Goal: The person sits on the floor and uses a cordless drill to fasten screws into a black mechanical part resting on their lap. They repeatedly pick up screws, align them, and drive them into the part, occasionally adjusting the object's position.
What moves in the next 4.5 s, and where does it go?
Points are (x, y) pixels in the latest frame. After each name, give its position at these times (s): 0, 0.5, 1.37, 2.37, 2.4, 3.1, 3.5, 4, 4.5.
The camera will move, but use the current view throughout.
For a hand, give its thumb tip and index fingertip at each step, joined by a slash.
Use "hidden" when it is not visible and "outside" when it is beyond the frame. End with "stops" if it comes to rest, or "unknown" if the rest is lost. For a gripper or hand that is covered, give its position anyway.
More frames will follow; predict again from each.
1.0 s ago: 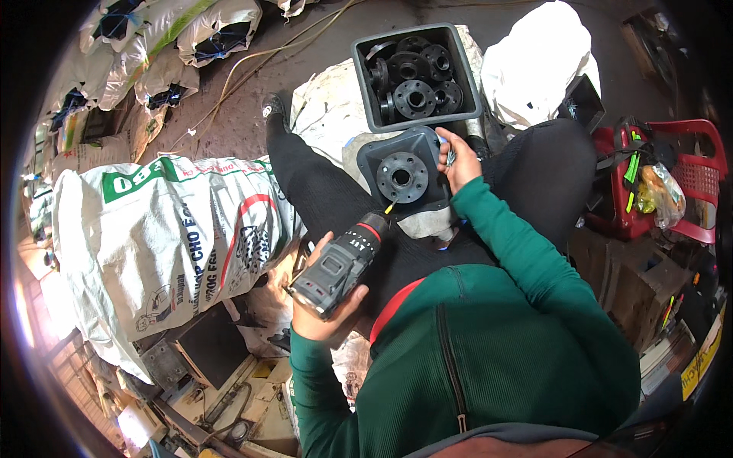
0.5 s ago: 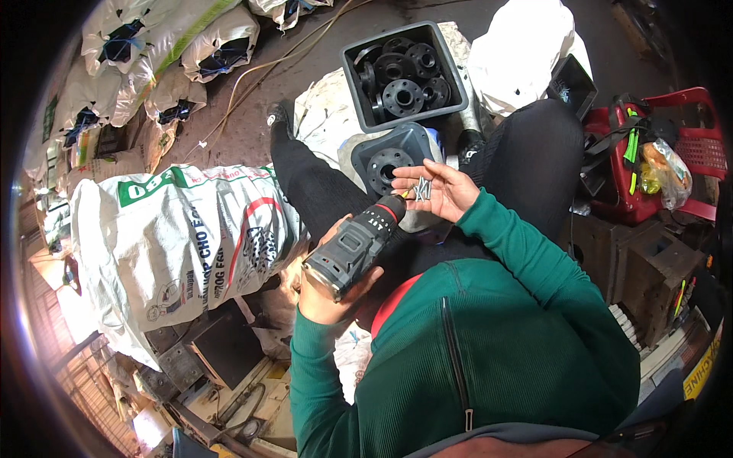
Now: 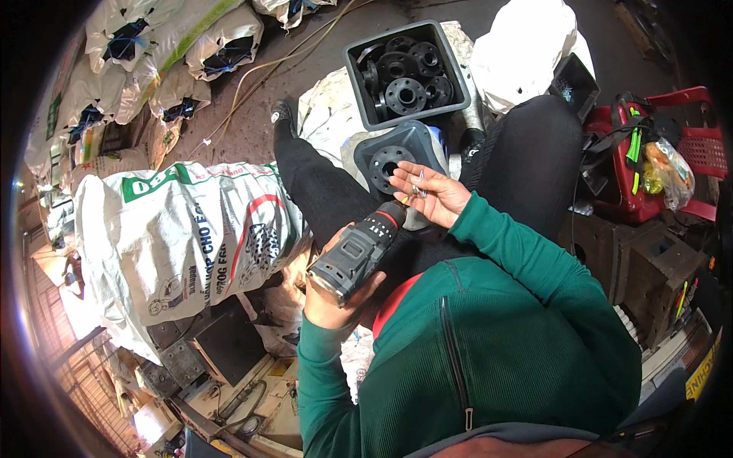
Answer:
grey cordless drill: (356, 254) (370, 261) (350, 253) (356, 220) (356, 219) (344, 227) (368, 239) (369, 236) (357, 226)
handful of silver screws: (418, 189) (412, 193) (416, 201) hidden hidden hidden (427, 183) (422, 183) (435, 185)
left hand: (379, 277)/(358, 233) (382, 282)/(359, 241) (363, 275)/(346, 235) (354, 238)/(354, 201) (354, 237)/(354, 201) (357, 250)/(351, 218) (382, 261)/(370, 224) (383, 256)/(374, 221) (372, 252)/(363, 215)
right hand: (415, 177)/(400, 166) (406, 177)/(393, 172) (408, 179)/(397, 183) (403, 171)/(403, 177) (403, 171)/(403, 178) (417, 158)/(412, 156) (425, 170)/(413, 162) (419, 171)/(414, 164) (429, 162)/(416, 162)

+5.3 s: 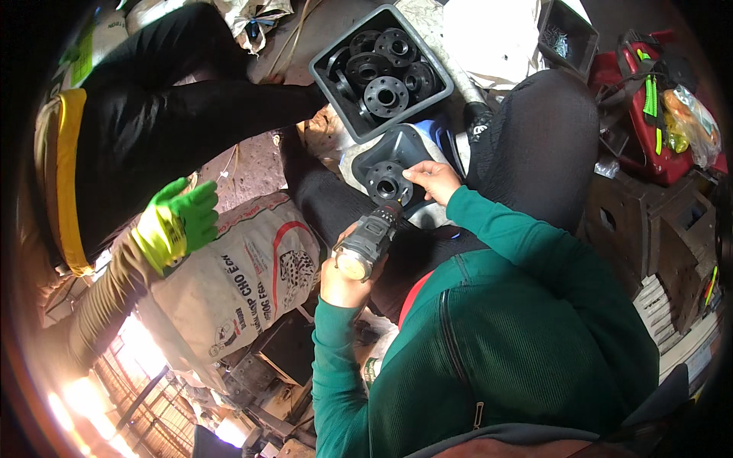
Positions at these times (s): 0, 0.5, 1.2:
grey cordless drill: (368, 240) (376, 234) (361, 255)
right hand: (403, 173)/(407, 178) (399, 177)/(409, 186) (421, 155)/(414, 157)

